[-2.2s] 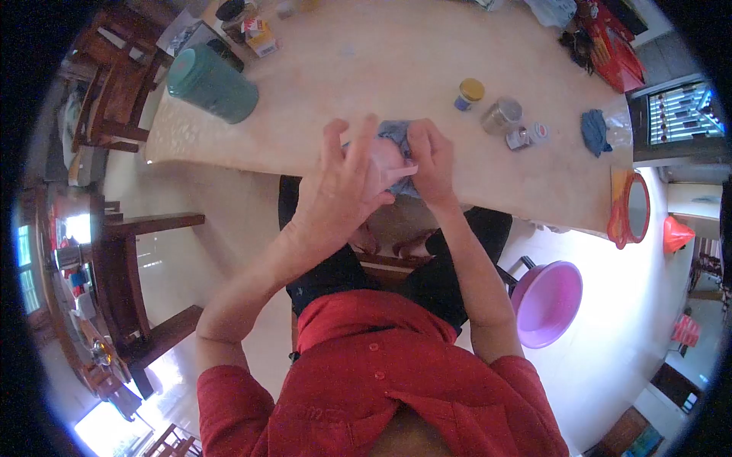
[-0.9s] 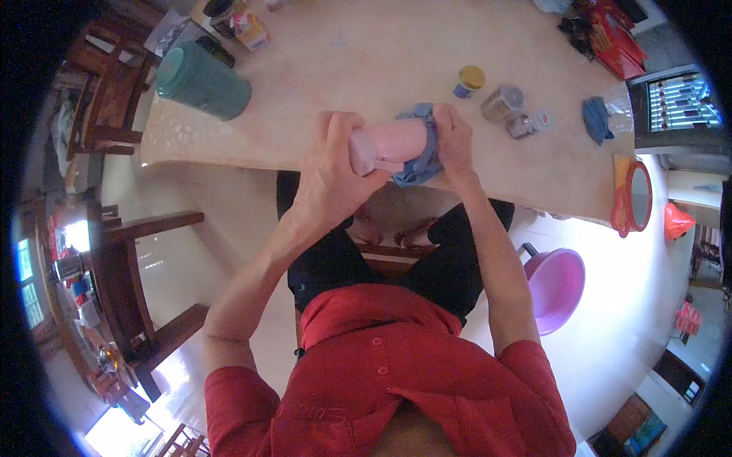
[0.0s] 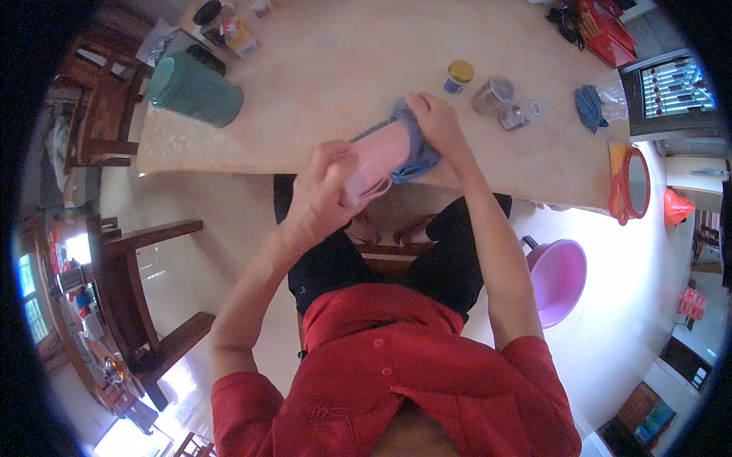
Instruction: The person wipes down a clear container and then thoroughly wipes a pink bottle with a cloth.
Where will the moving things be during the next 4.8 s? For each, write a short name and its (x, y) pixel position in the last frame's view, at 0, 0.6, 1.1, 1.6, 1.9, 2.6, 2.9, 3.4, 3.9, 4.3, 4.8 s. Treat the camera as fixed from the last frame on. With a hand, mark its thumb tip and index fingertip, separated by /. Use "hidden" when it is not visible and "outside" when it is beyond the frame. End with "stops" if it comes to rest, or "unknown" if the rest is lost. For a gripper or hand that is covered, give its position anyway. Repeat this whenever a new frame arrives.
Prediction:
pink bottle: (375, 162) (328, 133) (357, 116) (359, 107) (367, 90) (365, 82) (370, 80) (359, 87) (344, 125) (346, 80) (356, 83)
blue cleaning cloth: (416, 146) (380, 142) (386, 147) (386, 151) (386, 156) (387, 124) (400, 89) (419, 137) (314, 88) (381, 89) (378, 81)
left hand: (369, 187)/(350, 152) (323, 135)/(293, 126) (356, 135)/(344, 82) (372, 127)/(364, 59) (394, 117)/(338, 34) (392, 110)/(372, 59) (396, 111)/(368, 55) (384, 116)/(367, 57) (373, 118)/(360, 68) (376, 109)/(355, 60) (379, 118)/(349, 59)
right hand: (409, 103)/(412, 99) (381, 115)/(387, 96) (373, 100)/(370, 98) (391, 96)/(383, 99) (400, 110)/(394, 106) (375, 76)/(373, 56) (411, 53)/(382, 50) (449, 101)/(431, 94) (310, 102)/(302, 75) (315, 43)/(322, 43) (396, 45)/(379, 46)

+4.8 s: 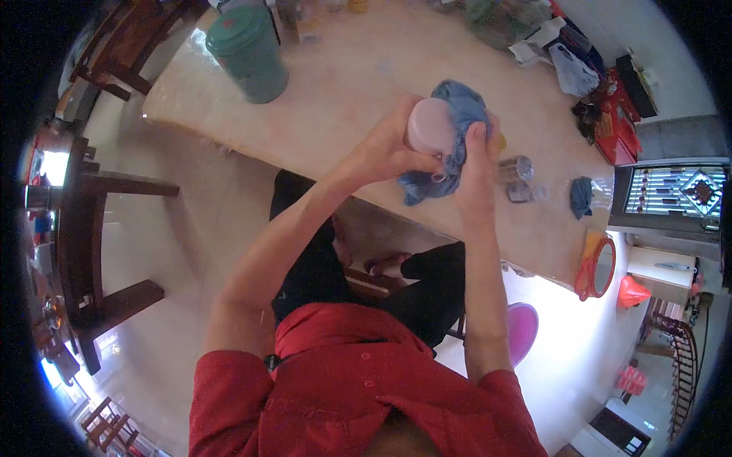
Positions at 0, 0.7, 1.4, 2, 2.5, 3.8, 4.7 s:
pink bottle: (430, 128) (435, 128) (431, 126) (439, 132) (444, 134) (427, 122) (354, 119)
blue cleaning cloth: (454, 137) (407, 186) (409, 188) (432, 198) (445, 190) (404, 182) (397, 160)
left hand: (438, 167)/(431, 103) (445, 164)/(430, 101) (450, 162)/(428, 105) (460, 160)/(431, 114) (453, 165)/(453, 98) (465, 145)/(439, 96) (352, 97)/(319, 85)
right hand: (487, 117)/(464, 106) (433, 155)/(431, 144) (451, 136)/(432, 123) (467, 177)/(450, 167) (481, 182)/(464, 158) (435, 153)/(425, 149) (403, 131)/(410, 125)

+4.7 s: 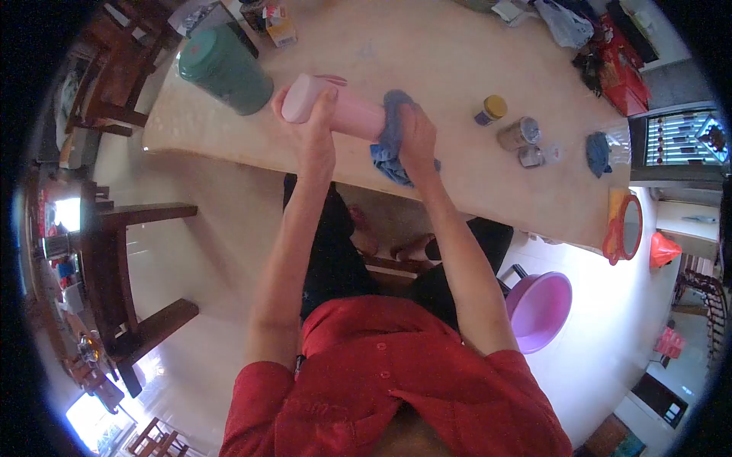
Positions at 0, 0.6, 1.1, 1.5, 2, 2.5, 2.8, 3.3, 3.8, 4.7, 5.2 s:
pink bottle: (337, 111) (326, 114) (355, 107) (410, 98) (422, 95) (422, 93) (425, 93) (423, 91) (425, 93) (425, 94) (414, 91)
blue cleaning cloth: (391, 143) (389, 135) (405, 160) (432, 133) (426, 153) (422, 176) (426, 163) (428, 170) (468, 117) (439, 158) (417, 178)
left hand: (326, 90)/(293, 86) (287, 97)/(292, 105) (357, 85)/(308, 79) (445, 109)/(395, 76) (457, 105)/(409, 71) (455, 108)/(405, 71) (454, 106)/(408, 72) (455, 111)/(409, 76) (453, 107)/(410, 75) (450, 113)/(413, 75) (442, 102)/(398, 73)
right hand: (391, 113)/(398, 105) (379, 139)/(404, 114) (412, 154)/(426, 131) (443, 108)/(427, 105) (437, 136)/(431, 126) (441, 96)/(420, 92) (441, 137)/(430, 128) (456, 88)/(429, 79) (479, 99)/(470, 83) (433, 106)/(419, 89) (427, 93)/(417, 87)

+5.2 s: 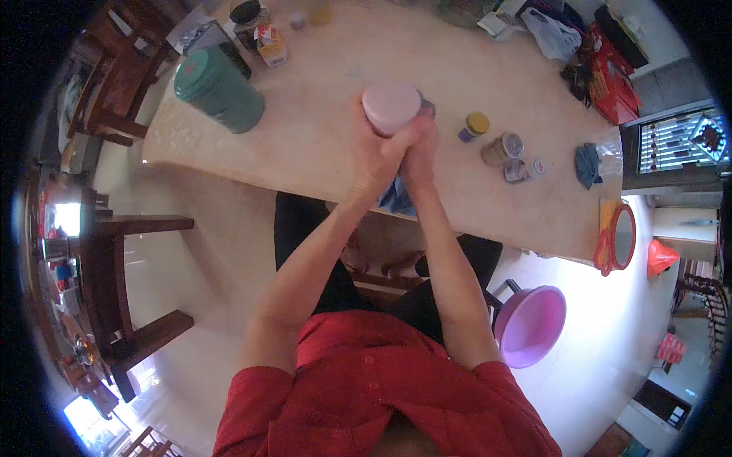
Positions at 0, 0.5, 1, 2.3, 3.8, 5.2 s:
pink bottle: (391, 111) (326, 123) (337, 125) (378, 124) (363, 133) (366, 132)
blue cleaning cloth: (397, 195) (379, 172) (380, 171) (394, 176) stops
left hand: (417, 121)/(375, 94) (304, 103)/(295, 99) (344, 130)/(337, 106) (411, 143)/(378, 105) (401, 144)/(349, 109) (404, 144)/(355, 109)
right hand: (405, 113)/(397, 106) (378, 131)/(384, 126) (382, 129)/(381, 124) (403, 153)/(399, 147) (395, 160)/(399, 149) (394, 159)/(397, 149)

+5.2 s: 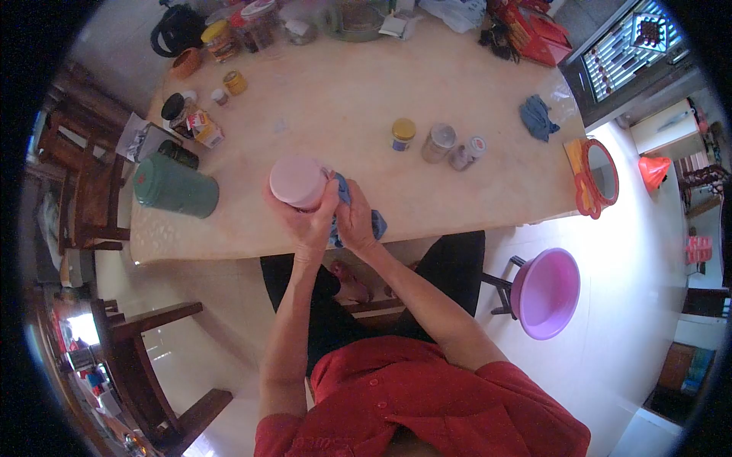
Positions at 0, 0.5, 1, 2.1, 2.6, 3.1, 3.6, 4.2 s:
pink bottle: (300, 184) (295, 180) (263, 200) (275, 210) (279, 208) (250, 222) (276, 204) (253, 207)
blue cleaning cloth: (343, 215) (340, 217) (323, 216) (321, 220) (331, 227) (313, 221) (334, 237) (313, 228)
left hand: (332, 184)/(280, 169) (328, 175)/(270, 162) (289, 193)/(261, 188) (307, 212)/(264, 188) (297, 205)/(258, 187) (230, 213)/(233, 212) (300, 196)/(258, 184) (275, 197)/(268, 190)
right hand: (335, 197)/(337, 186) (333, 197)/(336, 186) (308, 202)/(302, 180) (322, 194)/(311, 182) (323, 200)/(318, 187) (299, 227)/(298, 199) (320, 188)/(317, 174) (301, 225)/(300, 195)

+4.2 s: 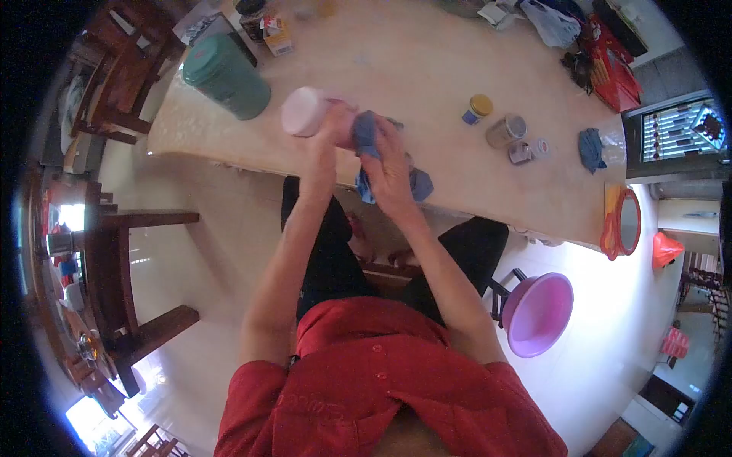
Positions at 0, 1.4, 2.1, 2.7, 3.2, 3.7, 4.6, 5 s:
pink bottle: (317, 115) (358, 105) (379, 109) (398, 112) (399, 110) (398, 110) (399, 104) (378, 109)
blue cleaning cloth: (373, 158) (399, 167) (374, 91) (419, 162) (394, 187) (402, 187) (400, 175) (396, 166)
left hand: (347, 113)/(338, 105) (382, 110)/(345, 88) (419, 128)/(393, 98) (421, 126)/(386, 88) (427, 125)/(390, 85) (428, 122)/(389, 83) (426, 123)/(374, 71) (417, 131)/(365, 78)
right hand: (363, 150)/(371, 121) (414, 148)/(427, 129) (376, 102)/(383, 75) (419, 120)/(409, 115) (416, 137)/(423, 119) (404, 126)/(400, 116) (422, 112)/(407, 111) (414, 114)/(396, 109)

